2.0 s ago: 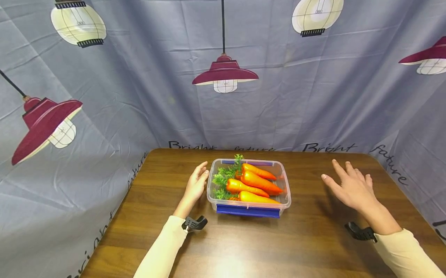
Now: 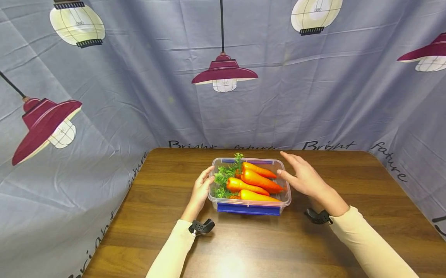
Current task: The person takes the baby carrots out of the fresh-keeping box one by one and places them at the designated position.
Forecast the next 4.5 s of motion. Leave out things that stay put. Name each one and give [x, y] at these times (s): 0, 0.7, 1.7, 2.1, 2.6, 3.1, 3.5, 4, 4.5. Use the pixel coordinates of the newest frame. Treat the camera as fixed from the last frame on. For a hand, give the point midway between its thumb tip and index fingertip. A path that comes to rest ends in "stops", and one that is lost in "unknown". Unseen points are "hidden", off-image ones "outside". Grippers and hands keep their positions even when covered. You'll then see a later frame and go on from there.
orange carrot with green leaves: [259, 181] [253, 177] [253, 179] [254, 179] [260, 173] [276, 167] [298, 169] [307, 182] [299, 191]
right hand: [284, 162] [254, 175] [254, 177] [255, 177] [259, 170] [276, 153] [301, 153] [311, 167] [302, 177]

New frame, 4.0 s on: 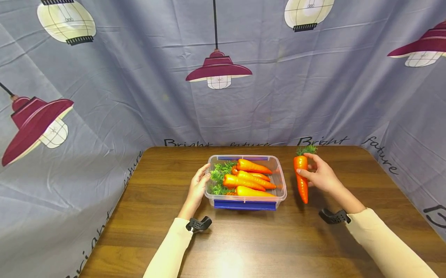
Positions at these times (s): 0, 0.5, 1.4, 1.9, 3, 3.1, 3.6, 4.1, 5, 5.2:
orange carrot with green leaves: [302, 177] [294, 187] [282, 188] [283, 189] [280, 183] stops
right hand: [305, 162] [297, 173] [290, 177] [292, 178] [299, 170] [298, 167] [287, 157] [262, 159] [238, 178] [237, 178]

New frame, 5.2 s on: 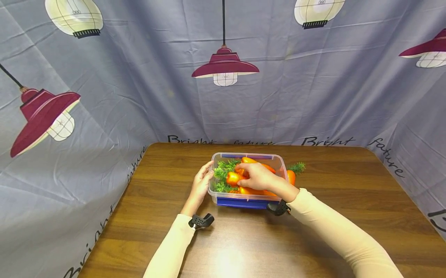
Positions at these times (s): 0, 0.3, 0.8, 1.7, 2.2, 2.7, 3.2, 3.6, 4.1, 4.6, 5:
orange carrot with green leaves: [238, 179] [236, 179] [236, 179] [241, 175] [248, 167] [261, 164] [280, 164] [296, 168] [307, 178] [310, 187] [310, 191]
right hand: [241, 177] [239, 180] [238, 181] [240, 174] [246, 161] [262, 151] [283, 149] [301, 153] [312, 164] [316, 174] [316, 178]

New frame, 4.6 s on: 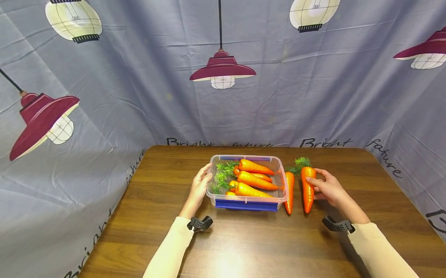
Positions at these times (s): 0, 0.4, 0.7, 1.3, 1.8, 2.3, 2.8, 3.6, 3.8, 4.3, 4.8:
orange carrot with green leaves: [308, 188] [309, 193] [307, 193] [300, 193] [299, 192] [300, 192] [298, 191] [299, 187] stops
right hand: [314, 175] [314, 179] [313, 180] [311, 181] [311, 182] [315, 182] [313, 182] [317, 170] [310, 166] [284, 163] [267, 165]

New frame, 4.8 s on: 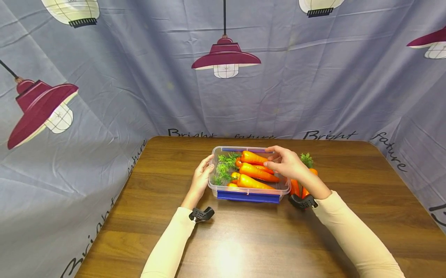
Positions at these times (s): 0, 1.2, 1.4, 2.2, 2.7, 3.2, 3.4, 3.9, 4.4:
yellow-orange carrot with green leaves: [254, 183] [249, 182] [250, 182] [251, 181] [259, 167] [285, 157] [296, 158] [323, 172] [325, 185]
right hand: [270, 158] [250, 181] [250, 181] [250, 178] [259, 155] [290, 138] [302, 140] [329, 156] [335, 171]

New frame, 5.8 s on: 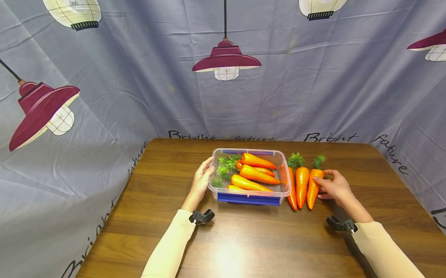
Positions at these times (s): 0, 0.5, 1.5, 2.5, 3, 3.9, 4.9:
right hand: [325, 176] [331, 175] [296, 155] [261, 163] [255, 171] [254, 175] [260, 164]

